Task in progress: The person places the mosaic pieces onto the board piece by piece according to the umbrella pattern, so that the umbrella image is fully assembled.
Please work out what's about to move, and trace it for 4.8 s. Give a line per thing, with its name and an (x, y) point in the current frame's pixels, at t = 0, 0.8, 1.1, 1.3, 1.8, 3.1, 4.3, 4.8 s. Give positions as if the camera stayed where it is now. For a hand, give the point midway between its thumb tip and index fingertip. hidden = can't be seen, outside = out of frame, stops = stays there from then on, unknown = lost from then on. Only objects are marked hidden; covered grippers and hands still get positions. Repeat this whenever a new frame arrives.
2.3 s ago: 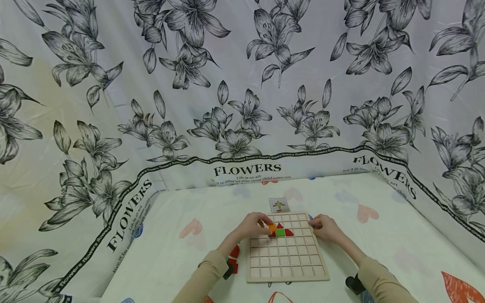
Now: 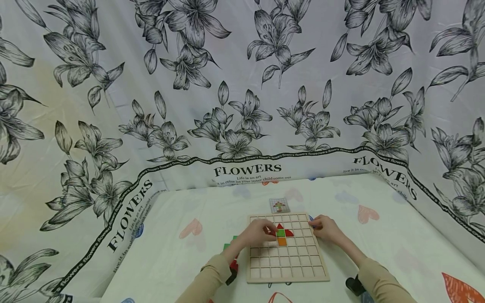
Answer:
green square tile: (236, 237) (236, 237) (236, 237) (236, 237) (237, 239) (244, 229) (272, 240) (272, 241)
left hand: (272, 238) (234, 227) (229, 234) (230, 238) (230, 240) (238, 232) (267, 242) (267, 244)

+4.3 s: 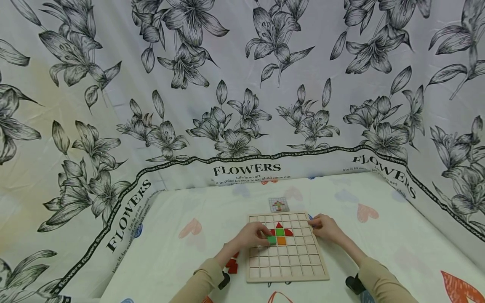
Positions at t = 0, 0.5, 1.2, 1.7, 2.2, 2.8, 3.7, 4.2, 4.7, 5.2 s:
left hand: (266, 241) (267, 243) (267, 244) (266, 243) (252, 236) (230, 241) stops

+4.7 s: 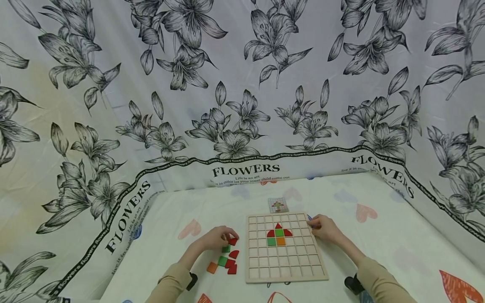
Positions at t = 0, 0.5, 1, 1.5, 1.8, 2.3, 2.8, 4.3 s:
red quarter-circle tile: (233, 242) (233, 241) (233, 238) (238, 234) (238, 243) (238, 243) (238, 238) (262, 240)
left hand: (227, 243) (230, 243) (229, 240) (234, 235) (236, 237) (235, 245) (236, 241) (259, 244)

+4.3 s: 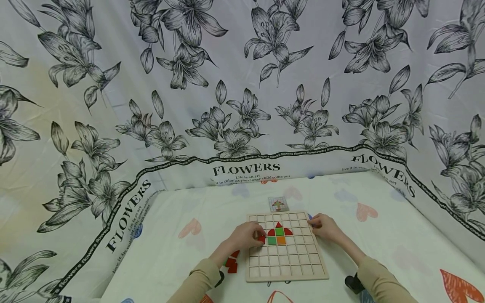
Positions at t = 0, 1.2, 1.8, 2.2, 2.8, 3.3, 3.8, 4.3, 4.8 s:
green square tile: (226, 248) (226, 248) (226, 248) (226, 247) (226, 244) (227, 243) (245, 229) (274, 227) (289, 236)
left hand: (260, 243) (253, 238) (229, 235) (221, 248) (221, 247) (222, 245) (241, 232) (271, 230) (285, 238)

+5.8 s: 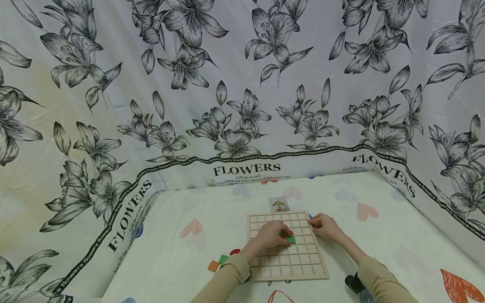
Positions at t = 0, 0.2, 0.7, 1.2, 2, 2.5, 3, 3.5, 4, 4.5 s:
red quarter-circle tile: (235, 252) (235, 252) (235, 252) (235, 252) (235, 252) (236, 251) (235, 245) (237, 244) (249, 234) (273, 228)
left hand: (287, 243) (286, 242) (285, 243) (275, 232) (234, 245) (231, 255) (231, 248) (231, 246) (244, 237) (268, 230)

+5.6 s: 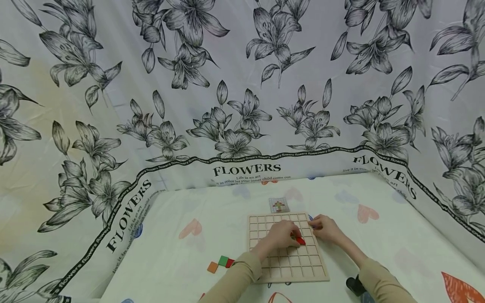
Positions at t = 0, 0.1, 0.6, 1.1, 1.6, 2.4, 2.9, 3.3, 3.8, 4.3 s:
green square tile: (223, 261) (223, 261) (223, 261) (223, 261) (223, 261) (223, 261) (224, 260) (224, 259) (231, 246) (256, 236)
left hand: (296, 244) (296, 244) (296, 243) (290, 235) (253, 222) (222, 245) (217, 263) (217, 262) (226, 250) (251, 239)

